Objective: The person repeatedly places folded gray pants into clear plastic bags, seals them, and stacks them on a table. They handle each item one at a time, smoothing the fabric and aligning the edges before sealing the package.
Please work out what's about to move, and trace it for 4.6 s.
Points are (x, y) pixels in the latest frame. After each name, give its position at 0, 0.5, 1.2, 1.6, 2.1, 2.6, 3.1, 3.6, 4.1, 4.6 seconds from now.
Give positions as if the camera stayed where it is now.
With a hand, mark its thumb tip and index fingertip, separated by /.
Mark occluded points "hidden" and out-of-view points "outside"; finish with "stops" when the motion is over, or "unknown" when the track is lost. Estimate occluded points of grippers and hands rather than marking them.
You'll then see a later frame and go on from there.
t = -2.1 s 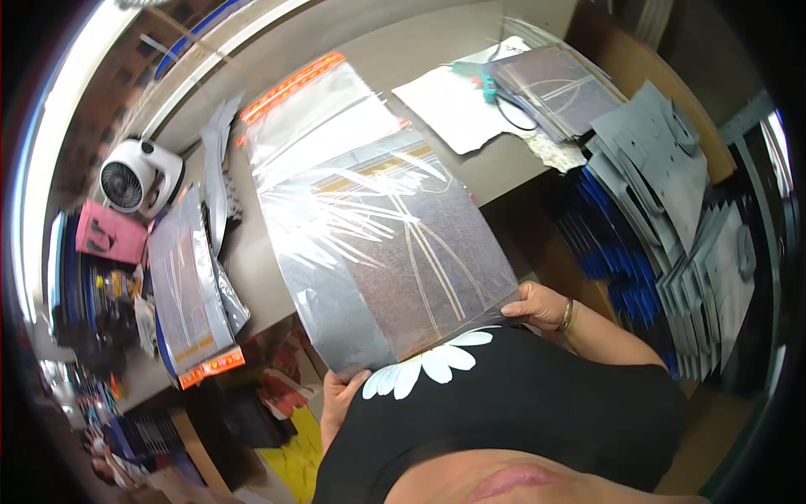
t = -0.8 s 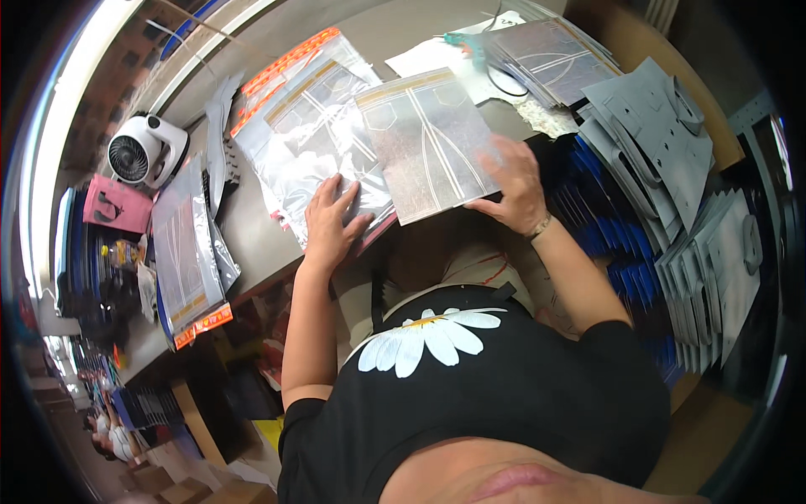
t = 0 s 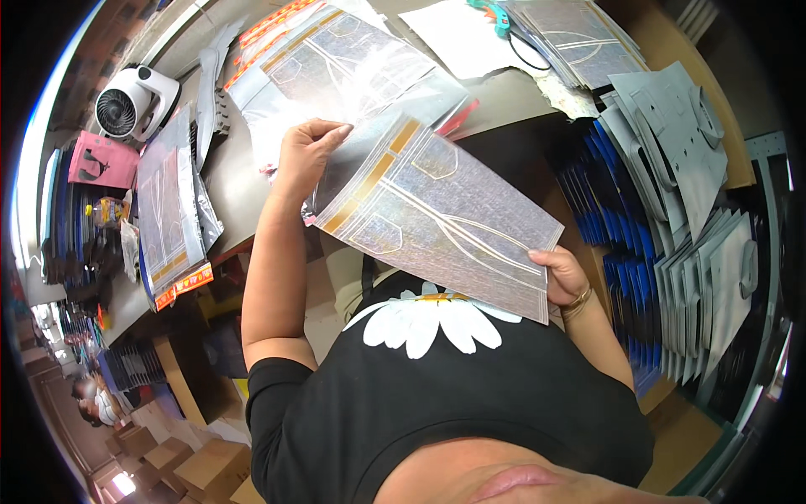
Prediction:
clear bag packed with gray shirt and jeans: (346, 94) (336, 87) (346, 104) (346, 97) (346, 97) (346, 97) (346, 97) (350, 128) (337, 121) (290, 117)
folded paper jeans with tan waistband: (441, 220) (463, 193) (561, 52) (503, 44) (492, 60) stops
thin red adhesive backing strip: hidden hidden hidden (415, 156) (416, 156) (417, 157) (416, 201) hidden hidden hidden
left hand: (347, 132)/(347, 132) (347, 129)/(353, 126) (363, 159)/(360, 137) (375, 155)/(362, 120) unknown
right hand: (533, 254)/(512, 236) (541, 245)/(526, 237) (586, 107)/(579, 103) (498, 82)/(493, 88) (482, 128)/(478, 120) (477, 117)/(479, 113) (479, 249)/(478, 241) (511, 224)/(516, 217) (426, 157)/(422, 166) (414, 102)/(400, 115)

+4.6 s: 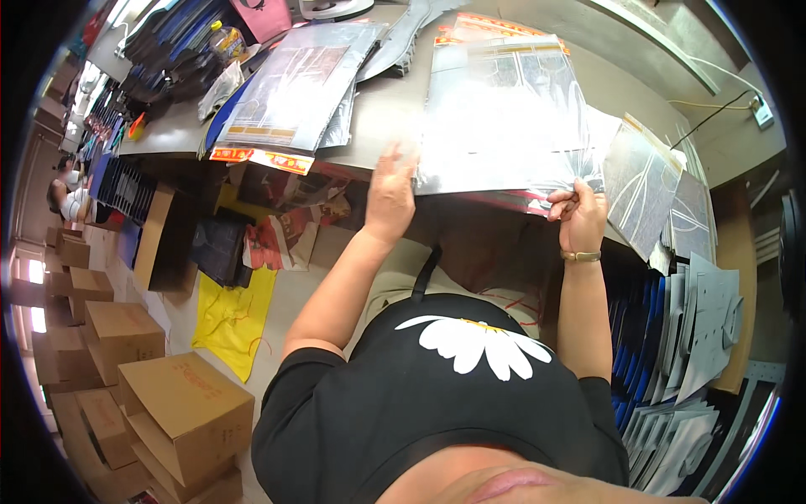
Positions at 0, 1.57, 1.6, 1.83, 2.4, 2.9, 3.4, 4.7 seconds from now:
clear bag packed with gray shirt and jeans: (504, 116) (289, 92) stops
folded gray paper shirt: (710, 318) (759, 279) (756, 282) (693, 223) (638, 210) (722, 299) (526, 265) (530, 269)
clear plastic bag with orange header: hidden (510, 125) (510, 125) (510, 125) (494, 119) (508, 125) (509, 90) (517, 105)
left hand: (409, 179)/(419, 151) (398, 117)/(351, 83) (444, 127)/(397, 81) (572, 176)/(566, 157) (510, 156)/(508, 136) (486, 159)/(486, 153) (493, 150)/(490, 147) (497, 153)/(498, 146)
right hand: (579, 179)/(563, 180) (766, 316)/(766, 311) (771, 331)/(766, 323) (746, 375)/(761, 335) (718, 255)/(718, 229) (707, 230)/(678, 214) (572, 206)/(561, 206) (583, 226)/(572, 226)

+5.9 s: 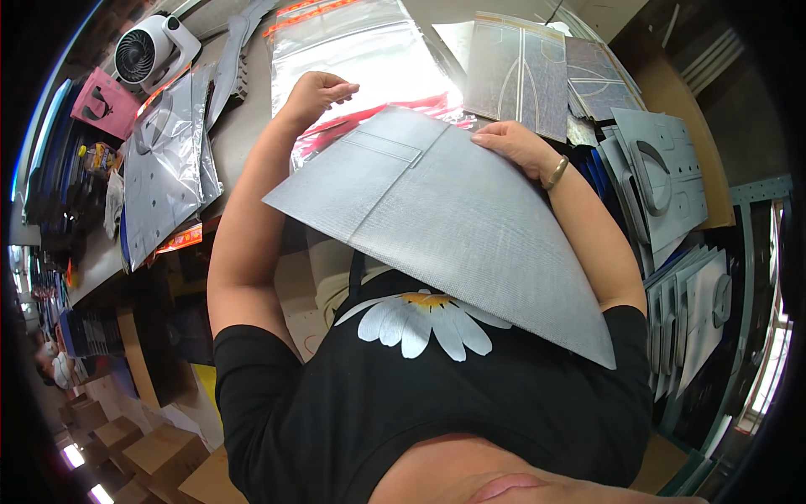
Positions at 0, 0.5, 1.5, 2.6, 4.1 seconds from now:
folded gray paper shirt: (447, 217) (427, 227) (428, 159) (452, 122) (373, 185)
clear plastic bag with orange header: (359, 63) (356, 60) (336, 59) (327, 70) (361, 123)
left hand: (354, 94)/(350, 97) (337, 98)/(341, 93) (305, 120)/(317, 114) (321, 127)/(309, 116) (283, 207)/(305, 214)
right hand: (474, 139)/(472, 146) (452, 132)/(449, 137) (409, 113)/(406, 86) (359, 141)/(345, 115) (445, 165)/(434, 166)

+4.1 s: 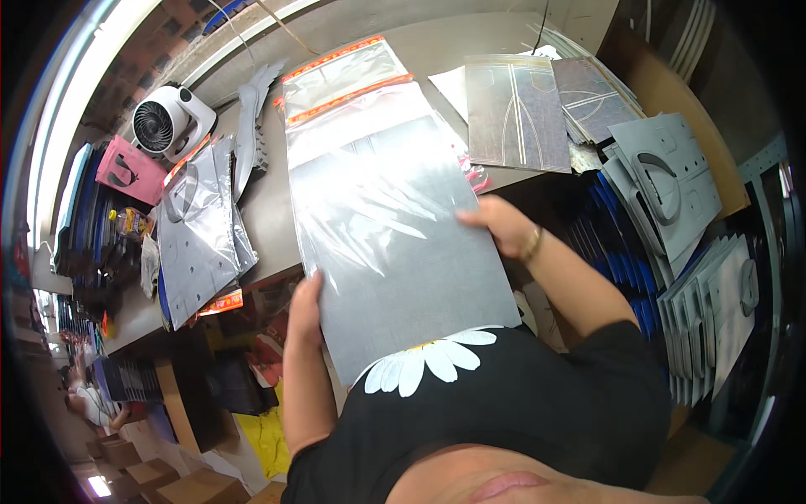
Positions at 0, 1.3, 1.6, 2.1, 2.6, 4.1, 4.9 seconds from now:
folded paper jeans with tan waistband: (516, 113) (531, 146) (525, 150) (460, 290) (470, 251) (362, 141) (343, 143)
folded gray paper shirt: (397, 246) (370, 169) (370, 167) (367, 162) (365, 155) (383, 171) (362, 166)
clear plastic bag with orange header: (378, 189) (370, 171) (370, 167) (367, 162) (370, 159) (378, 165) (358, 163)
left hand: (316, 273)/(337, 276) (337, 207)/(301, 174) (383, 223)/(383, 206) (375, 192)/(372, 195) (375, 187)/(374, 183) (386, 218)/(382, 190) (309, 243)/(316, 233)
right hand: (459, 219)/(450, 220) (571, 197)/(576, 166) (562, 199)/(542, 197) (537, 309)/(520, 294) (522, 286)/(508, 277) (490, 303)/(490, 297) (437, 258)/(443, 268)

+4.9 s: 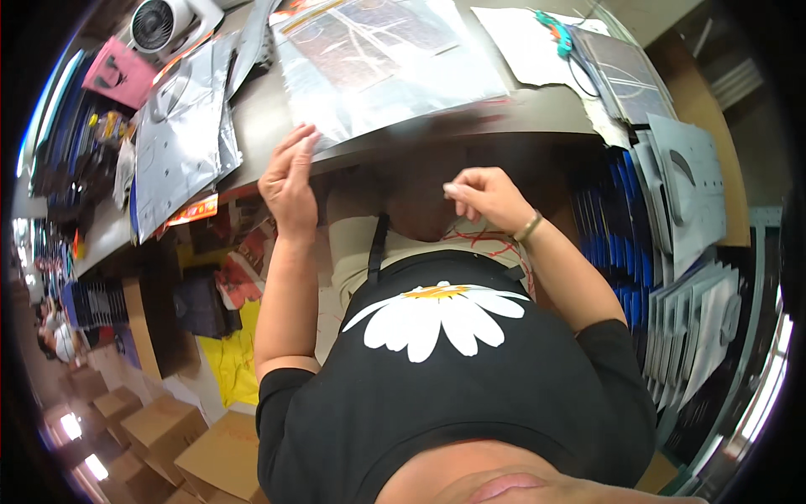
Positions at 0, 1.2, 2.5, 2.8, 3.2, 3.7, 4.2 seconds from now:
folded paper jeans with tan waistband: (371, 40) (381, 209) (165, 137) stops
folded gray paper shirt: (388, 69) (440, 183) hidden hidden hidden hidden hidden
clear plastic bag with orange header: (384, 66) (408, 189) (166, 137) stops
folded gray paper shirt: (690, 186) (690, 186) (703, 183) (694, 195) (544, 80) (641, 72) (464, 181)
clear plastic bag with orange header: hidden (378, 43) (378, 43) (378, 43) (378, 43) (378, 35) (384, 27)
left hand: (307, 144)/(317, 134) (231, 173)/(248, 163) (246, 115)/(174, 105) (535, 203)/(551, 120) (429, 114)/(449, 98) (347, 78)/(339, 64) (362, 81)/(362, 78)
right hand: (449, 188)/(452, 200) (516, 26)/(495, 35) (705, 171)/(721, 173) unknown

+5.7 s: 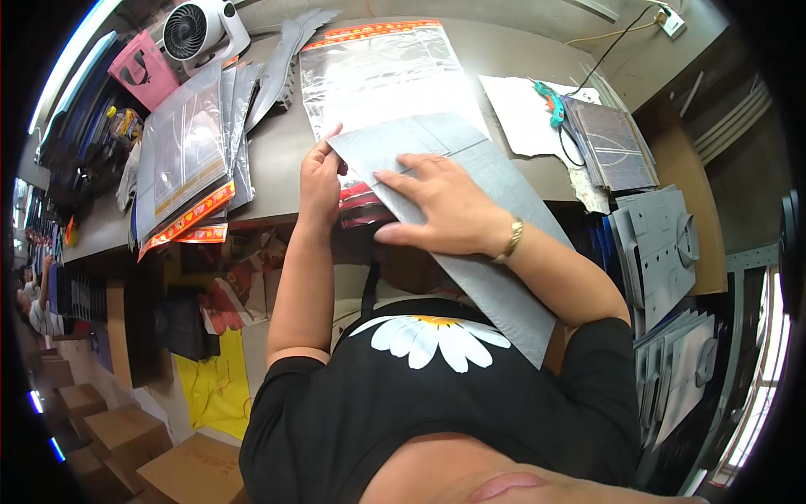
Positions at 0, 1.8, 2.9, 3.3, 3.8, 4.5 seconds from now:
folded gray paper shirt: (460, 208) (498, 181) (402, 233) (403, 198) (401, 185) (410, 117)
clear plastic bag with orange header: (384, 88) (383, 107) (408, 143) (404, 143) (403, 167) (413, 116)
left hand: (339, 147)/(344, 126) (398, 170)/(367, 149) (308, 200)/(323, 196) (322, 214)/(338, 222) (341, 266)/(336, 252) (361, 165)/(328, 126)
right hand: (397, 218)/(387, 173) (437, 209)/(422, 178) (476, 201)/(468, 203) (473, 195)/(461, 199) (474, 248)/(468, 256) (582, 171)/(582, 166)

